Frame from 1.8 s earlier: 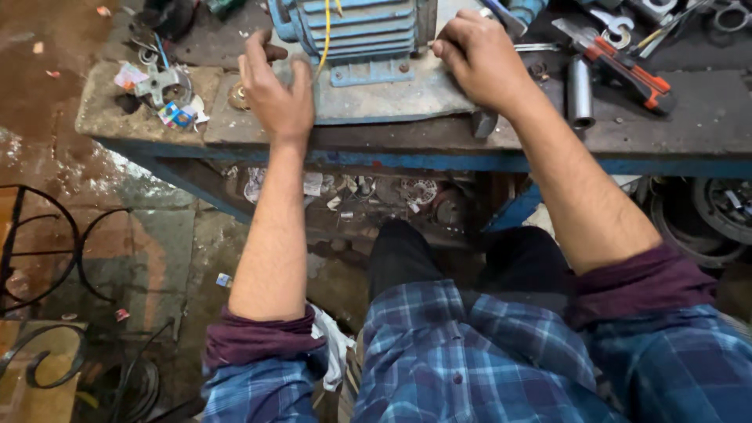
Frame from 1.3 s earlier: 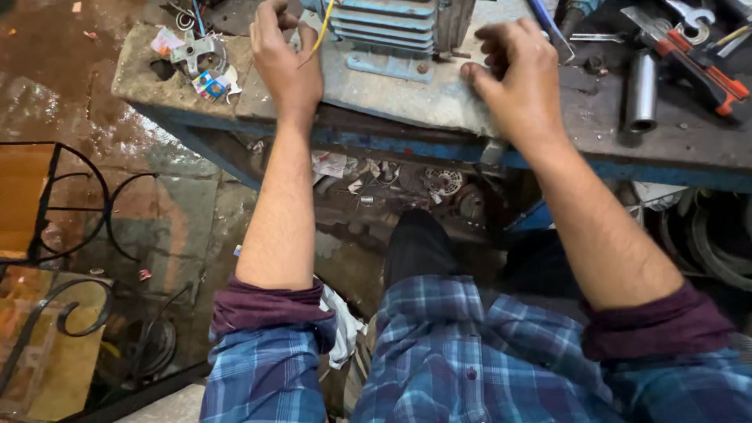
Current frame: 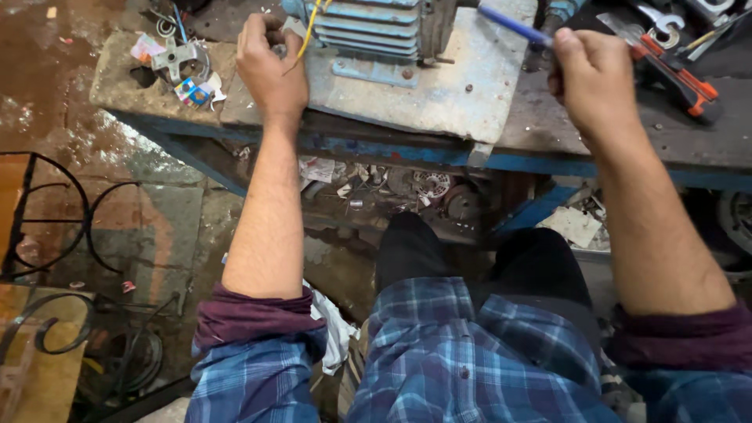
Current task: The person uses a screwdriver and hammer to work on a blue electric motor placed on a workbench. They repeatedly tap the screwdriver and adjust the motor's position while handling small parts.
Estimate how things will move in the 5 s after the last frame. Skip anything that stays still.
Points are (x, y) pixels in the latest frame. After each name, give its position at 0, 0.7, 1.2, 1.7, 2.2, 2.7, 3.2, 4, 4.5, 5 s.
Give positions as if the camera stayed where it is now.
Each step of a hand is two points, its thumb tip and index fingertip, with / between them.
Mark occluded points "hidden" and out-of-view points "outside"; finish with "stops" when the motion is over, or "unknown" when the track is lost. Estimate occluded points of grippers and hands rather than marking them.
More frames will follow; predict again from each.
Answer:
blue flat-blade screwdriver: (538, 36) (608, 18) (572, 71) stops
right hand: (561, 31)/(551, 68) (607, 43)/(623, 57) (514, 85)/(523, 81) (470, 94)/(476, 84) (554, 112)/(557, 108) (542, 109)/(545, 104) (441, 56)/(450, 60) (454, 56)/(464, 53) (442, 66)/(450, 56) (445, 60)/(456, 69)

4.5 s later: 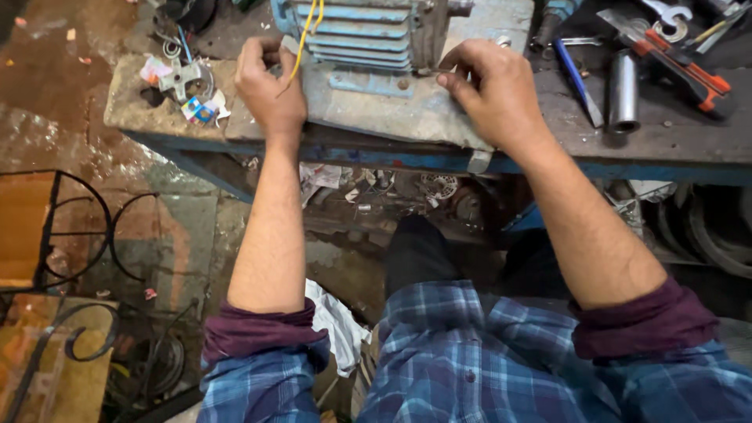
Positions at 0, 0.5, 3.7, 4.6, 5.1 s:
left hand: (282, 46)/(277, 50) (285, 50)/(279, 49) (310, 54)/(295, 64) (342, 59)/(291, 43) (315, 21)/outside
right hand: (439, 77)/(447, 67) (443, 71)/(454, 79) (447, 77)/(456, 69) (451, 61)/(469, 72) (451, 55)/(470, 63)

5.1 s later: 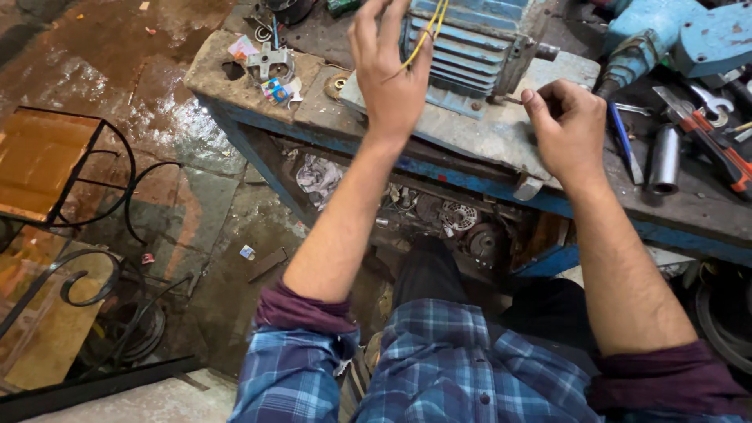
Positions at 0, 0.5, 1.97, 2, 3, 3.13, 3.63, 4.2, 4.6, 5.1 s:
left hand: (426, 39)/(405, 0) (389, 52)/(367, 24) (337, 89)/(332, 105) (338, 89)/(332, 105) (350, 88)/(331, 103) (351, 84)/(332, 101) (359, 81)/(337, 99) (354, 85)/(330, 112) (358, 85)/(334, 110) (358, 84)/(335, 108)
right hand: (527, 93)/(539, 103) (526, 98)/(539, 106) (523, 119)/(534, 124) (524, 120)/(536, 126) (512, 163)/(535, 159) (550, 173)/(564, 167) (619, 168)/(627, 164) (631, 166)/(642, 168) (631, 164)/(649, 164) (641, 167)/(655, 167)

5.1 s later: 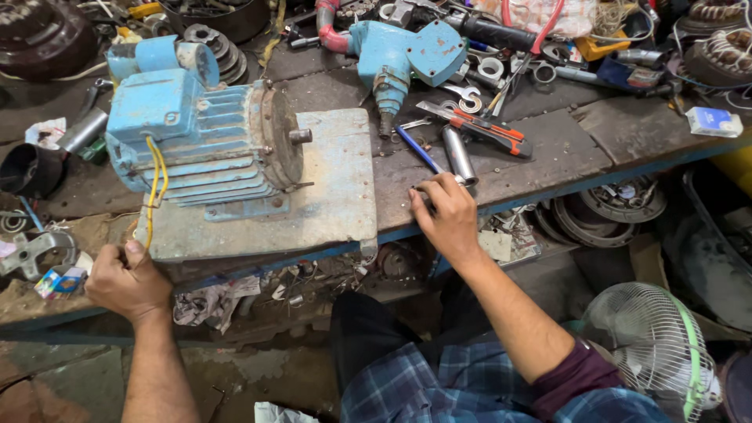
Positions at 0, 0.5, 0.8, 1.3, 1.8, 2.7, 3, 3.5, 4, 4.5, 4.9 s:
left hand: (137, 241)/(134, 267) (138, 236)/(131, 263) (141, 233)/(138, 249) (139, 244)/(135, 257) (131, 240)/(123, 247) (130, 238)/(128, 253) (134, 239)/(133, 256) (137, 240)/(136, 265) (130, 246)/(136, 274) (123, 248)/(125, 261) (126, 245)/(128, 258)
right hand: (411, 192)/(420, 188) (413, 195)/(421, 192) (423, 199)/(429, 197) (443, 194)/(445, 194) (419, 189)/(427, 194) (414, 198)/(421, 203) (413, 197)/(421, 202) (412, 196)/(420, 203) (413, 200)/(420, 205) (410, 202)/(419, 208) (406, 200)/(415, 208)

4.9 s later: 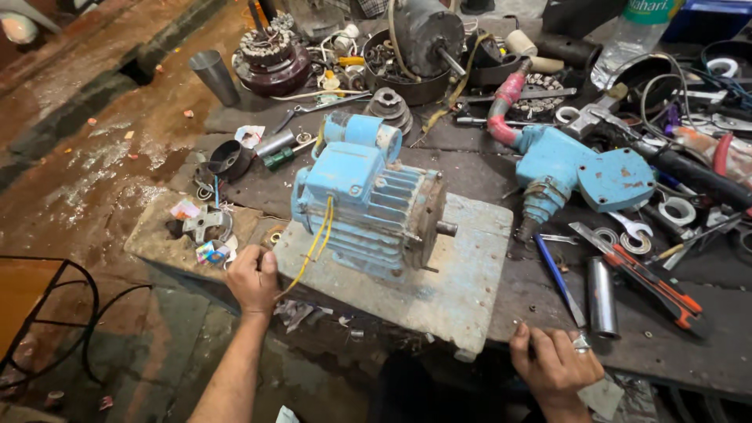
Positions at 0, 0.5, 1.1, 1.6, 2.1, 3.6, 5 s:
right hand: (525, 321)/(532, 335) (530, 325)/(538, 333) (438, 264)/(447, 266) (429, 279)/(439, 276) (430, 270)/(438, 265) stops

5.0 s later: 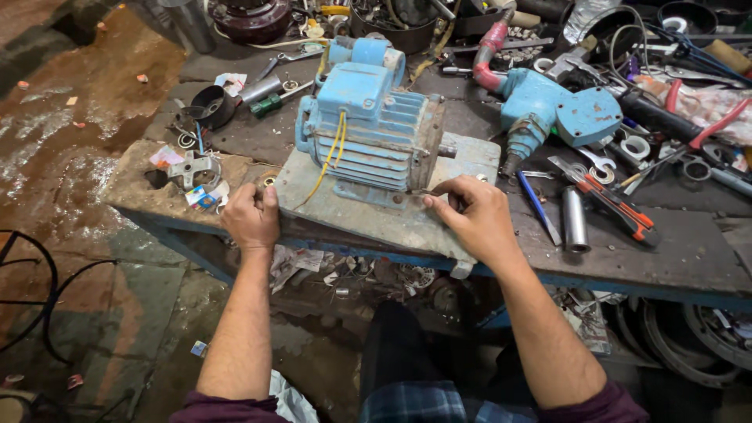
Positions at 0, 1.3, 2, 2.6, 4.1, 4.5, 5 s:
right hand: (428, 201)/(438, 193) (515, 236)/(518, 232) (477, 210)/(481, 210) (430, 205)/(439, 207) (432, 200)/(443, 205) (434, 198)/(442, 201) (430, 194)/(436, 190)

